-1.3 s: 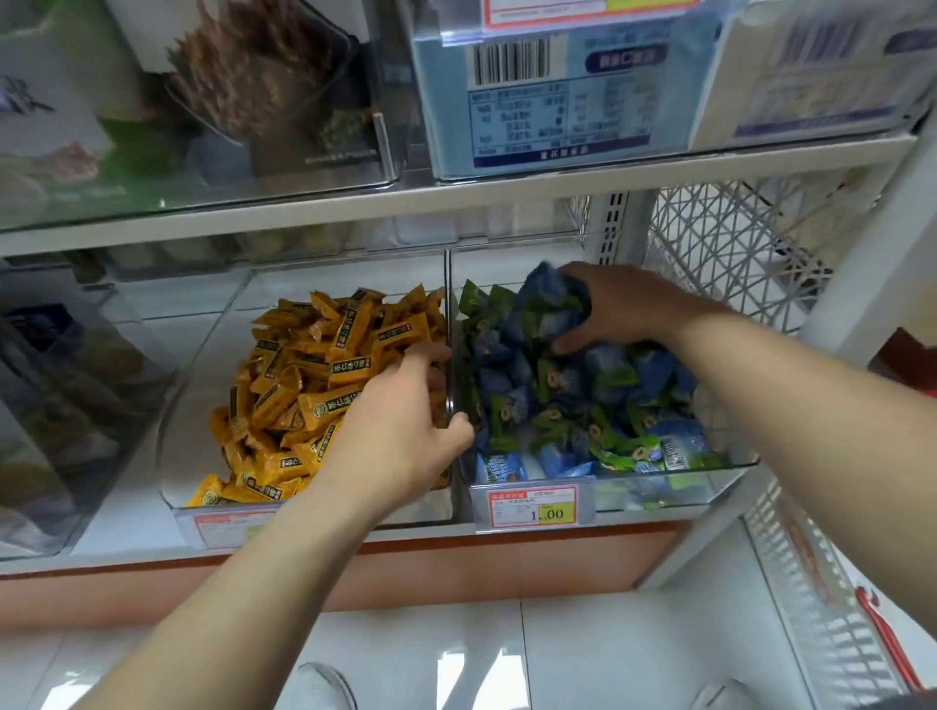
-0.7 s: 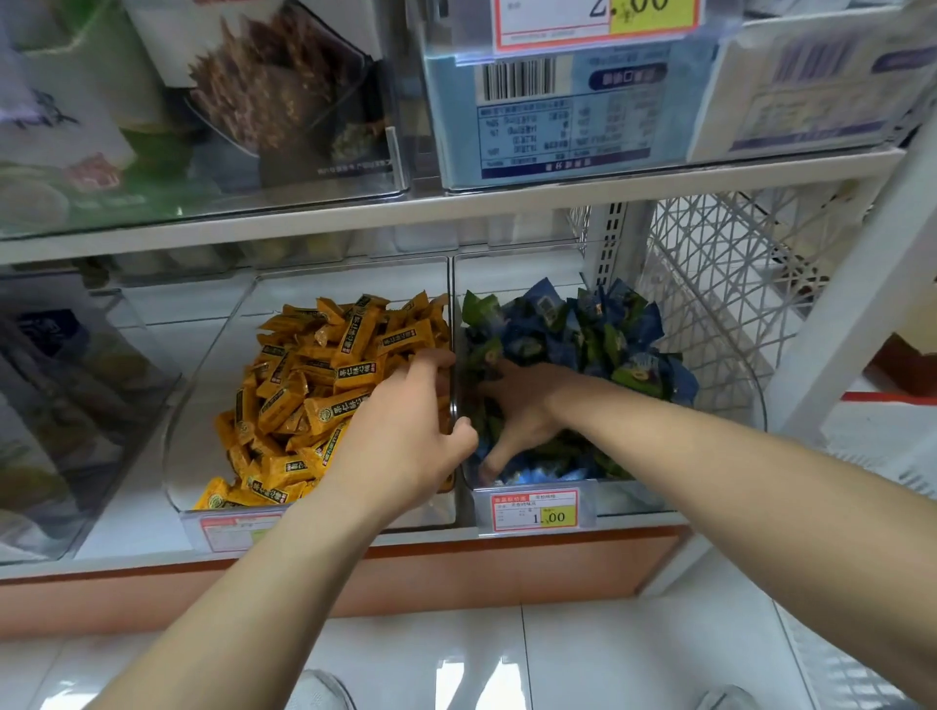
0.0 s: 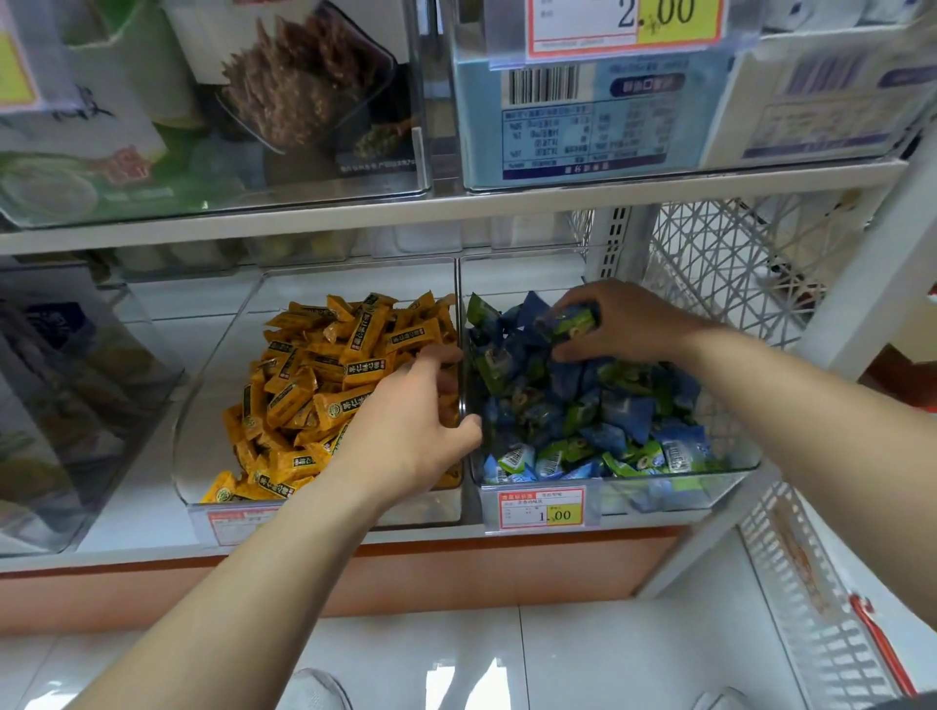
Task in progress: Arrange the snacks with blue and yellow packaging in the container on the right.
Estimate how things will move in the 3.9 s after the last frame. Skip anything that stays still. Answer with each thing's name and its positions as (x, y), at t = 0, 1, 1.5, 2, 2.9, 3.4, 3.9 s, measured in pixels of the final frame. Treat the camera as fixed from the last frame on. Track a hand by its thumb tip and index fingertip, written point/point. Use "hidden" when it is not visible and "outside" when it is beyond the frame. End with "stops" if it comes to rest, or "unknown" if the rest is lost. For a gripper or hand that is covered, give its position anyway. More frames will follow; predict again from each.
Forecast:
pile of blue and green snack packets: (578, 384) (573, 388) (570, 383) (559, 380) (574, 387) (569, 381) (574, 374)
left hand: (480, 411)/(461, 342) (481, 411)/(461, 345) (639, 379)/(594, 351) (607, 368)/(544, 354) (565, 252)/(555, 280) (487, 389)/(464, 332) (411, 377)/(407, 317)
right hand: (546, 354)/(544, 319) (556, 376)/(565, 303) (615, 438)/(644, 417) (606, 381)/(615, 374) (635, 276)/(609, 310) (513, 411)/(511, 370) (491, 397)/(496, 351)

